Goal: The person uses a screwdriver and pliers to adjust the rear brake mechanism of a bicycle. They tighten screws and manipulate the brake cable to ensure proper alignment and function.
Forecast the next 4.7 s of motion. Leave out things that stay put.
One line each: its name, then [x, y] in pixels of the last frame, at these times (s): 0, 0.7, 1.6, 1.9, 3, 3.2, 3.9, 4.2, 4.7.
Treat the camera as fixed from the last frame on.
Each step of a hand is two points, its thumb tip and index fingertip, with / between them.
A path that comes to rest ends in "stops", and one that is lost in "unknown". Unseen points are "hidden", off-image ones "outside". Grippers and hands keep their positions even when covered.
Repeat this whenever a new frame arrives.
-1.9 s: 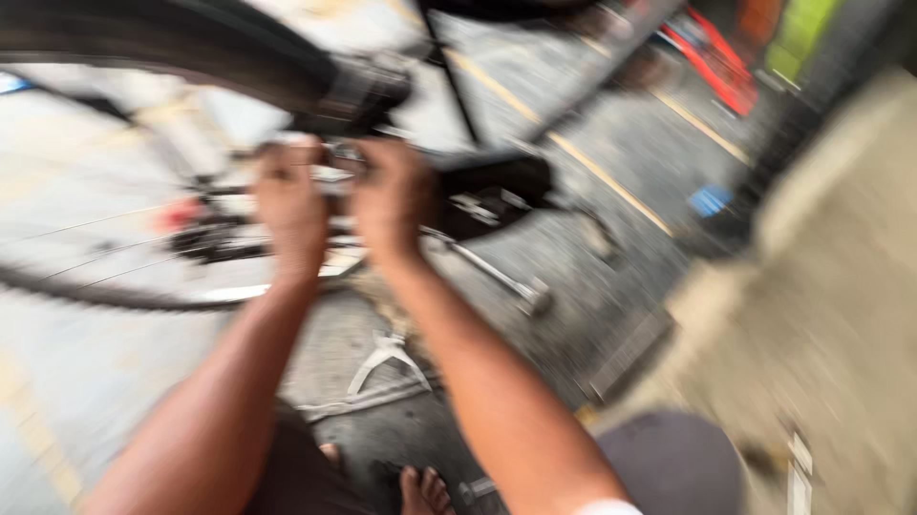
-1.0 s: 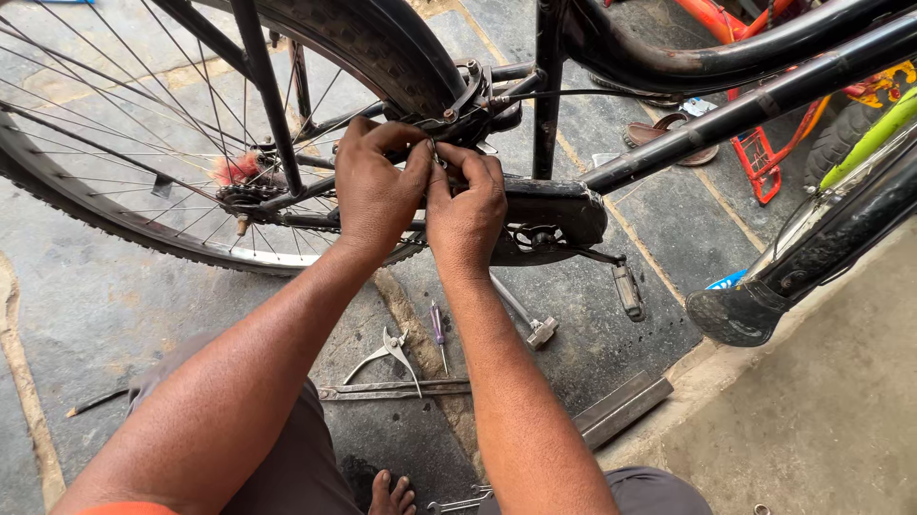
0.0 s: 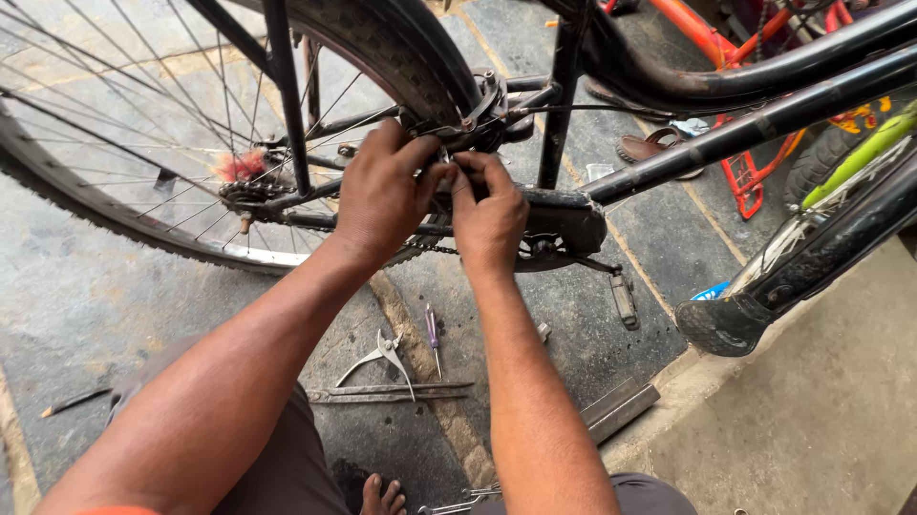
silver metal pliers: [385, 352] [385, 352] [385, 352] [385, 352] [385, 352] [385, 352] [402, 331] [396, 296] hidden
left hand: [445, 162]/[424, 152] [431, 151]/[425, 147] [418, 153]/[413, 148] [435, 178]/[418, 145] [425, 168]/[420, 154] [425, 171]/[422, 158] [435, 181]/[428, 177] [433, 181]/[428, 171] [439, 178]/[437, 171]
right hand: [453, 175]/[459, 165] [444, 171]/[454, 167] [460, 163]/[456, 168] [463, 164]/[460, 169] [464, 168]/[457, 179] [474, 183]/[468, 188] [391, 329]/[418, 320] [370, 306]/[382, 298] [385, 239]/[374, 228]

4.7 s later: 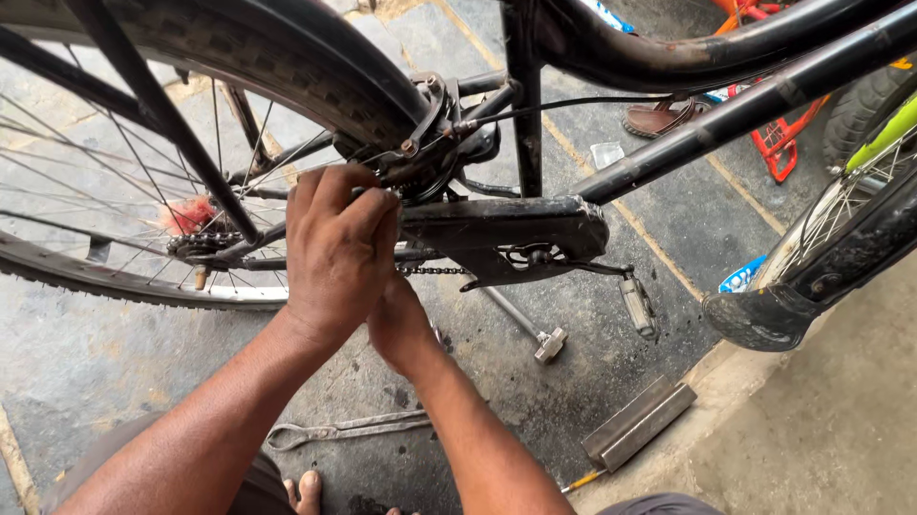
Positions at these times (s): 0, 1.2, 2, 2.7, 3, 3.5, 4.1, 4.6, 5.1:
silver metal pliers: hidden hidden [404, 255] [478, 193] [473, 178] [473, 180] [482, 188] [473, 195] [472, 199]
left hand: [395, 209]/[391, 202] [400, 219]/[399, 201] [396, 200]/[390, 201] [382, 203]/[364, 214] [383, 177]/[347, 164] [404, 194]/[379, 174] [388, 193]/[379, 194] [394, 188]/[368, 199] [400, 211]/[374, 193]
right hand: [356, 276]/[345, 264] [309, 244]/[300, 225] [378, 272]/[367, 261] [426, 189]/[430, 199] [435, 184]/[443, 201] [425, 189]/[428, 200] [431, 196]/[439, 207] [426, 196]/[421, 213] [438, 207]/[432, 229]

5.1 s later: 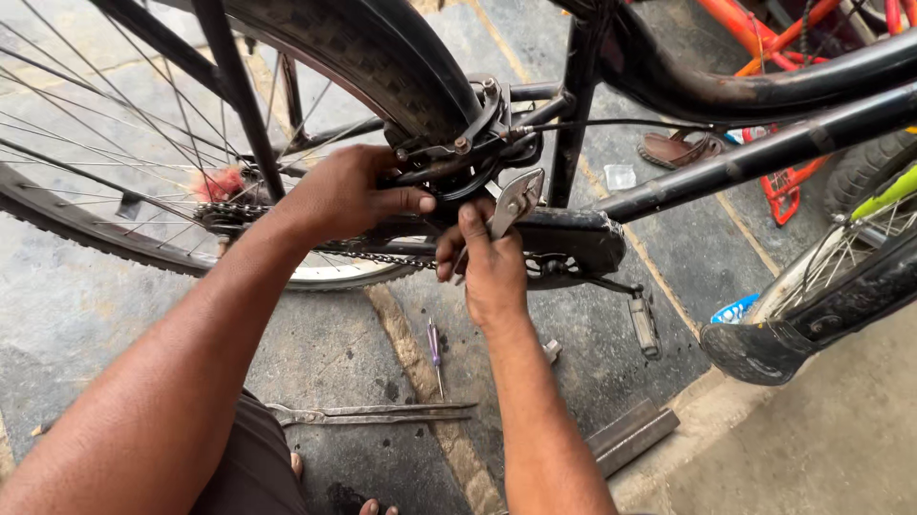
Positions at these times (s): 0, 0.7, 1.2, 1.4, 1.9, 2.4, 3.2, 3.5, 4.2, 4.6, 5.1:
silver metal pliers: [514, 203] [533, 204] [534, 196] [533, 194] [520, 219] [459, 196] [440, 203] [438, 208] [461, 254] [422, 250] [426, 221]
left hand: [431, 205]/[405, 184] [426, 209]/[418, 197] [433, 201]/[411, 189] [438, 188]/[411, 187] [431, 204]/[416, 186] [425, 177]/[414, 175] [411, 159]/[409, 169] [415, 163]/[410, 174] [404, 203]/[409, 179] [396, 183]/[404, 139] [396, 194]/[407, 151]
right hand: [469, 206]/[459, 226] [472, 192]/[471, 212] [472, 191]/[473, 210] [471, 191]/[472, 205] [473, 209]/[472, 217] [435, 215]/[438, 205] [429, 223]/[448, 192] [440, 218]/[454, 190] [424, 266]/[428, 267] [402, 284]/[390, 298] [404, 231]/[391, 246]

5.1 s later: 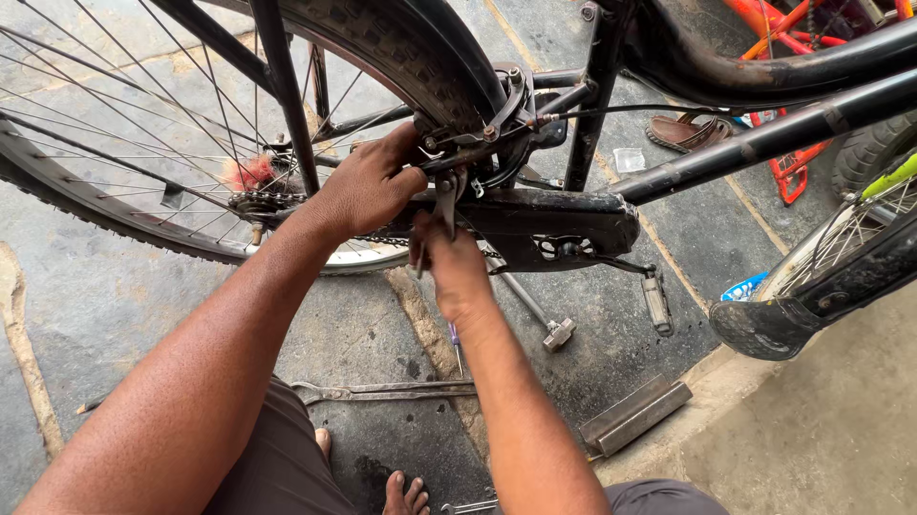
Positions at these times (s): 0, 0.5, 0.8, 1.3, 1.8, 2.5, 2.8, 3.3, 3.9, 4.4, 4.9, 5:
silver metal pliers: [446, 205] [469, 217] [420, 271] [541, 198] [533, 182] [544, 203] [490, 291] [484, 213] [481, 219] [495, 218] [509, 252] [507, 264]
left hand: [418, 178]/[426, 137] [434, 146]/[433, 143] [444, 161]/[436, 160] [456, 202]/[438, 200] [470, 199]/[459, 204] [467, 192]/[464, 192] [470, 187]/[465, 196] [466, 188]/[462, 206] [466, 190]/[464, 191] [468, 185]/[470, 189] [458, 183]/[472, 192] [458, 184]/[467, 189]
right hand: [425, 214]/[412, 229] [464, 243]/[463, 272] [425, 291]/[424, 296] [488, 206]/[503, 202] [498, 187]/[505, 191] [511, 214]/[506, 219] [476, 302]/[458, 291] [470, 231]/[443, 235] [465, 221]/[462, 222] [486, 233]/[473, 250] [490, 270]/[478, 262] [487, 269]/[483, 254]

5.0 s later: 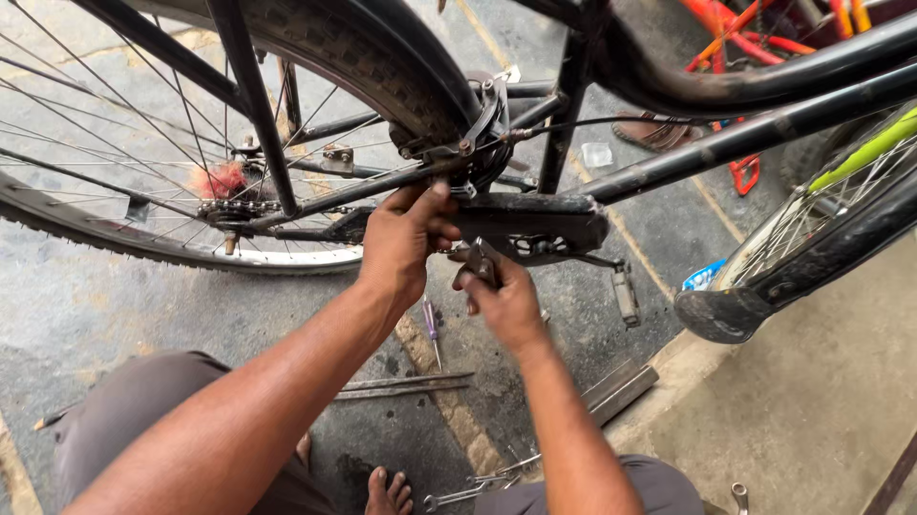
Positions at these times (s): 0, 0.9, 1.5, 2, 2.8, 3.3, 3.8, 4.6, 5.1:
silver metal pliers: [480, 262] [485, 181] [499, 184] [490, 188] [474, 194] hidden hidden [424, 267] [391, 226]
left hand: [430, 185]/[439, 190] [455, 179]/[464, 175] [463, 177]/[469, 185] [461, 179]/[468, 186] [449, 195]/[455, 207] [415, 497]/[426, 485] [441, 402]/[432, 395] [429, 310]/[416, 316] [380, 260]/[364, 278]
right hand: [461, 268]/[457, 253] [461, 184]/[468, 190] [468, 191]/[475, 192] [467, 195]/[474, 214] [475, 203]/[472, 176] unknown

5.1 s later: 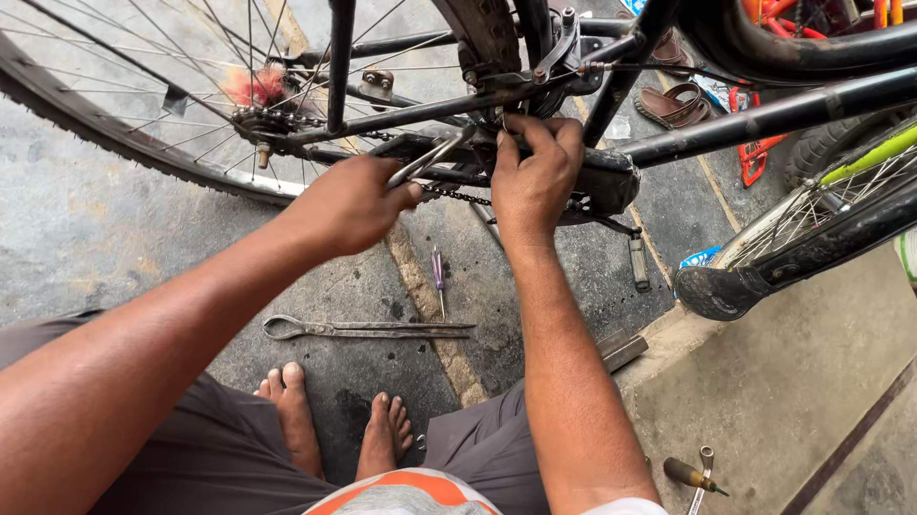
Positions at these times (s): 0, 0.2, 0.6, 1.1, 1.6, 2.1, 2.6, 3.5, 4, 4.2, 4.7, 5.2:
silver metal pliers: [430, 157] [445, 140] [457, 137] [464, 135] [468, 135] [452, 156] [462, 137] [461, 163] [432, 361] stops
left hand: [417, 190]/[395, 208] [404, 165]/[390, 162] [399, 162]/[390, 126] [387, 156]/[385, 120] [403, 150]/[384, 146] [428, 184]/[401, 203] [398, 150]/[383, 143] [416, 202]/[383, 218] [474, 126]/[471, 120] [486, 113]/[483, 118] [469, 110]/[478, 130] [452, 115]/[474, 138]

